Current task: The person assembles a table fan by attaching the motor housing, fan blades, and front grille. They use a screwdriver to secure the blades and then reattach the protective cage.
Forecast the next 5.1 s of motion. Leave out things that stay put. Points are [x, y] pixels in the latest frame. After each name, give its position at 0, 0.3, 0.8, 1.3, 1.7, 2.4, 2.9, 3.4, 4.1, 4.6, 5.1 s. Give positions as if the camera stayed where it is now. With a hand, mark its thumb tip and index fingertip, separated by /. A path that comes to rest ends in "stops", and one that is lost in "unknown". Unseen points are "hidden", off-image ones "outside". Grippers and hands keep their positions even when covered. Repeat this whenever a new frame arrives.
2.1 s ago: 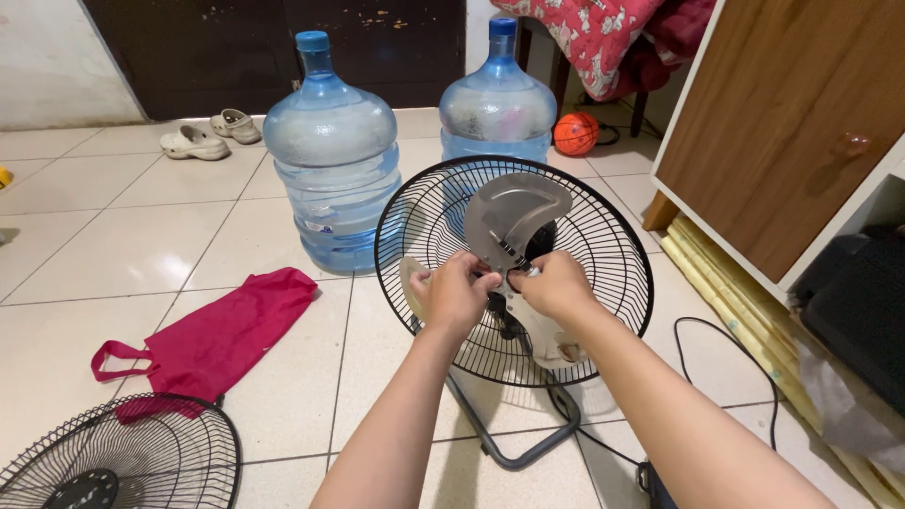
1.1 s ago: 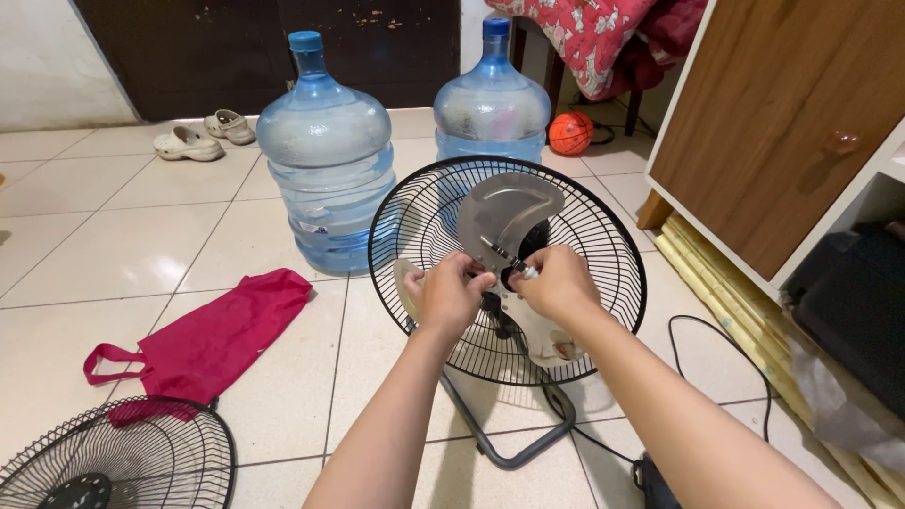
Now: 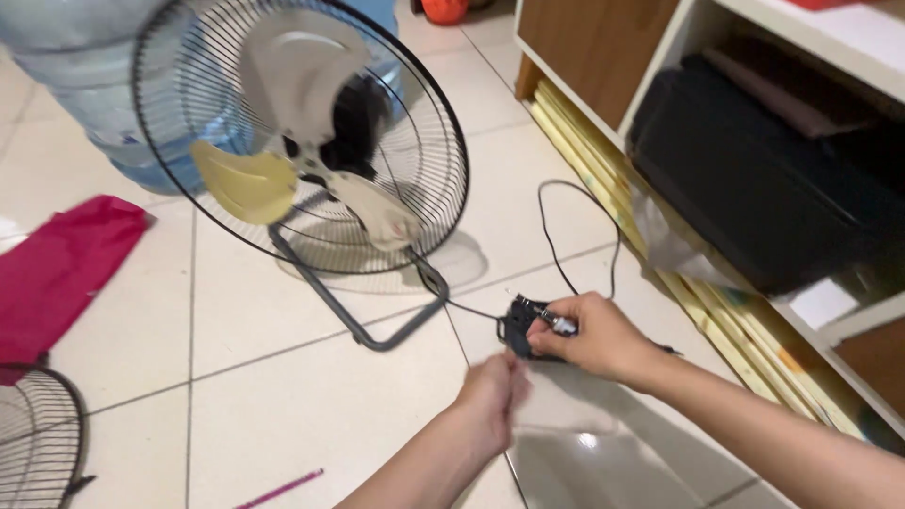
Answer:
black and silver screwdriver: [544, 315] [552, 361] [553, 350] [547, 353] [546, 371] stops
three-blade metal fan propeller: [307, 165] [307, 165] [307, 165] [307, 165] [307, 165] [307, 165] [306, 168] [305, 169] [302, 185] [292, 159] [206, 148]
left hand: [518, 346]/[529, 352] [545, 387]/[528, 365] [529, 361]/[523, 338] [525, 368]/[518, 351] [456, 339]/[448, 331] [267, 203]/[285, 205] [274, 210]/[215, 206] [278, 192]/[239, 147] [290, 187]/[294, 184] [163, 187]/[155, 177] [66, 209]/[82, 203]
right hand: [537, 344]/[540, 341] [560, 381]/[562, 373] [562, 358]/[562, 347] [564, 358]/[555, 342] [531, 316]/[533, 291] [355, 131]/[365, 115] [363, 200]/[369, 197] [365, 200]/[372, 203] [365, 210]/[364, 206] [363, 189]/[363, 184] [312, 159]/[319, 167]

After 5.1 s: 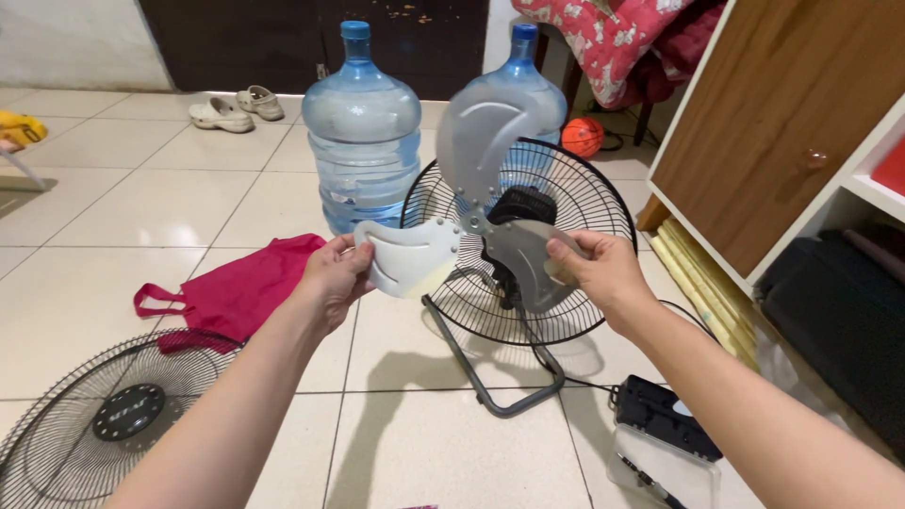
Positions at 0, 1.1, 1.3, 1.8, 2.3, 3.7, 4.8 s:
three-blade metal fan propeller: [475, 223] [298, 319] [309, 338] [313, 345] [305, 353] [304, 371] [304, 371]
black rear fan grille with open hub: [516, 238] [516, 238] [516, 238] [516, 238] [516, 238] [516, 238] [546, 242]
left hand: [369, 242]/[372, 240] [215, 368]/[230, 362] [228, 382]/[241, 378] [234, 384]/[235, 385] [223, 395]/[215, 393] [288, 335]/[276, 344] [565, 252]/[538, 238]
right hand: [551, 244]/[546, 250] [377, 318]/[378, 314] [386, 336]/[385, 334] [390, 343]/[389, 344] [381, 354]/[383, 353] [436, 308]/[434, 299] [653, 198]/[636, 169]

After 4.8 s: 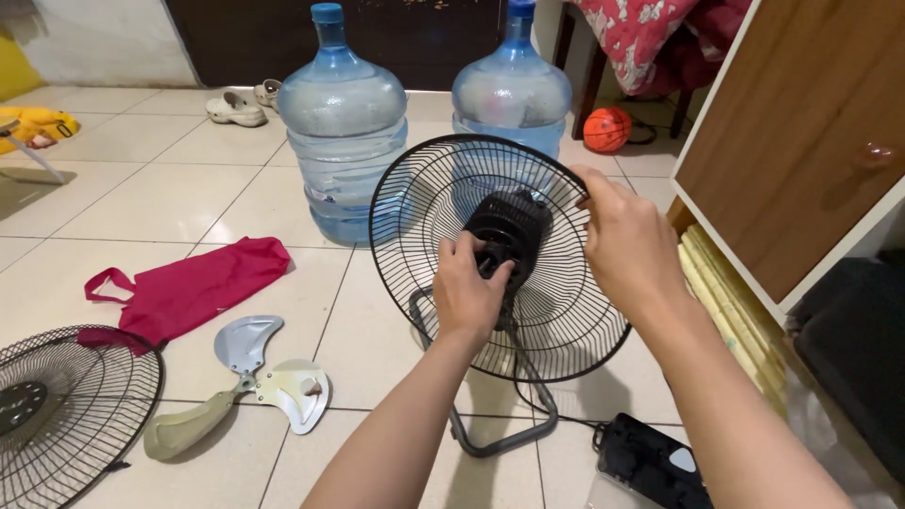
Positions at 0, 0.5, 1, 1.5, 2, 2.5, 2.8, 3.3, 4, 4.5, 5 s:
black rear fan grille with open hub: [501, 252] [518, 257] stops
black plastic locking ring: [492, 257] [514, 262] [508, 262] [510, 263] [511, 262] [518, 263] [515, 261] [513, 260] [519, 259] [513, 262] [505, 269]
left hand: [510, 265]/[478, 248] [535, 267]/[496, 252] [530, 252]/[491, 269] [507, 241]/[497, 281] [495, 257]/[538, 278] [544, 276]/[494, 265] [544, 266]/[498, 277] [522, 245]/[539, 287] [549, 268]/[526, 241] [512, 270]/[499, 240] [522, 261]/[494, 248]
right hand: [596, 204]/[575, 168] [637, 215]/[619, 182] [623, 214]/[611, 188] [628, 219]/[615, 189] [626, 216]/[605, 181] [627, 210]/[610, 183] [630, 215]/[610, 183] [631, 213]/[609, 180] [630, 207]/[613, 180] [632, 205]/[618, 178] [631, 205]/[625, 188]

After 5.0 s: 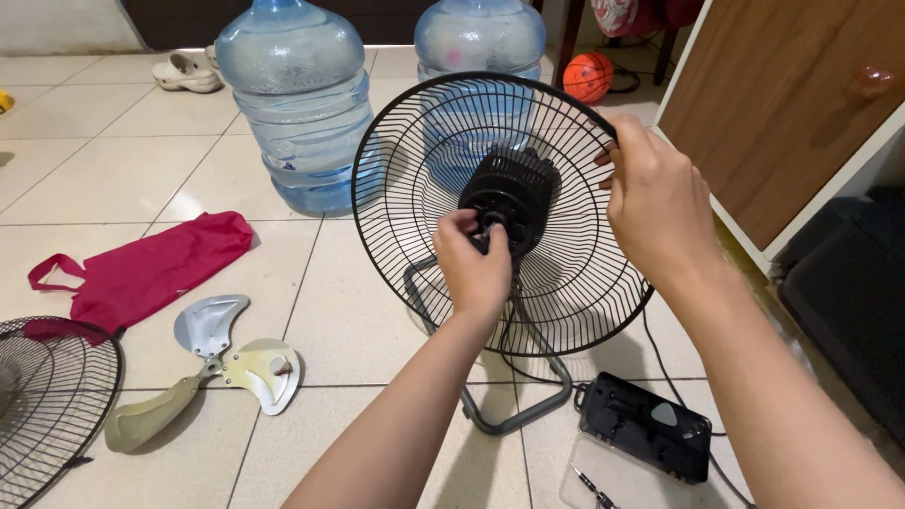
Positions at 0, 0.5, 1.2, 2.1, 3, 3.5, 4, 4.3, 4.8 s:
black rear fan grille with open hub: [501, 216] [506, 220] [517, 229] [517, 229] [517, 229] [517, 229] [517, 229] [517, 229] [507, 227]
black plastic locking ring: [486, 233] [468, 269] [414, 213] [191, 400] [207, 435] [199, 439] [192, 443] stops
left hand: [500, 224]/[469, 212] [455, 247]/[467, 249] [428, 170]/[441, 176] [184, 398]/[202, 399] [206, 439]/[214, 436] [228, 430]/[199, 417] [372, 368]/[336, 332] [414, 286]/[362, 272] [389, 266]/[390, 259]
right hand: [619, 152]/[612, 132] [602, 169]/[616, 118] [436, 168]/[429, 157] [205, 380]/[215, 369] [230, 425]/[235, 419] [256, 377]/[258, 364] [541, 204]/[563, 114] [618, 217]/[682, 163] [633, 254]/[633, 228]

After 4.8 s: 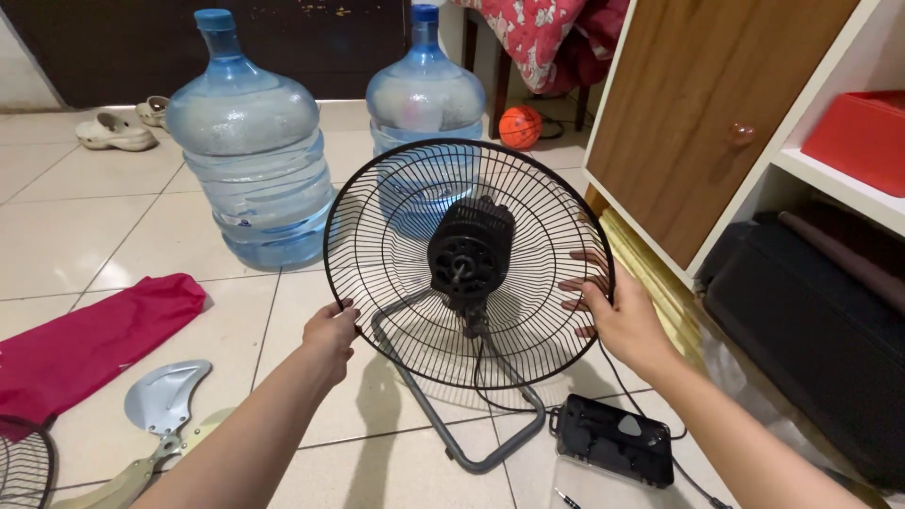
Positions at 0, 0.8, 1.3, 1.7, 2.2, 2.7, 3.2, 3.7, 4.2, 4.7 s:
black rear fan grille with open hub: [465, 264] [354, 274] [162, 398] [204, 352] [281, 310] [285, 321] [277, 324] [277, 333] stops
left hand: [354, 311]/[353, 305] [166, 355]/[181, 332] outside outside/[48, 371] [226, 417]/[227, 388] [218, 433]/[219, 404] [215, 437]/[211, 407] [259, 442]/[217, 418] [421, 454]/[403, 391] [443, 438]/[445, 381]
right hand: [583, 281]/[580, 258] [486, 291]/[472, 275] [308, 387]/[302, 396] [318, 379]/[309, 385] [348, 343]/[339, 350] [349, 346]/[342, 352] [340, 336]/[335, 363] [459, 389]/[464, 369] [447, 445]/[458, 413] [512, 463]/[511, 448]

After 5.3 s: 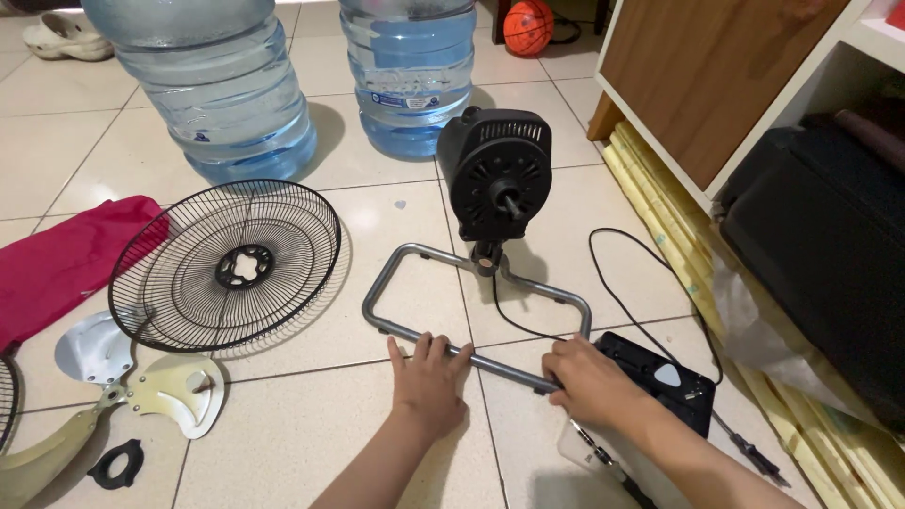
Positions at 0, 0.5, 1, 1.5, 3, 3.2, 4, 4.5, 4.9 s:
black rear fan grille with open hub: [243, 266] [243, 266] [243, 266] [243, 266] [230, 259] [209, 229] [286, 127] [513, 202] [531, 201]
left hand: [461, 404]/[466, 344] [479, 418]/[468, 346] [107, 402]/[148, 440] outside [120, 305]/[163, 318] [126, 291]/[165, 299] [124, 253]/[184, 228] [329, 251]/[367, 251] [374, 202]/[401, 200]
right hand: [552, 401]/[556, 385] [572, 390]/[568, 369] [534, 251]/[481, 274] [406, 193]/[356, 265] [291, 300]/[286, 305] [293, 286]/[289, 290] [450, 103]/[507, 4] [738, 120]/[727, 98] [703, 207]/[700, 183]

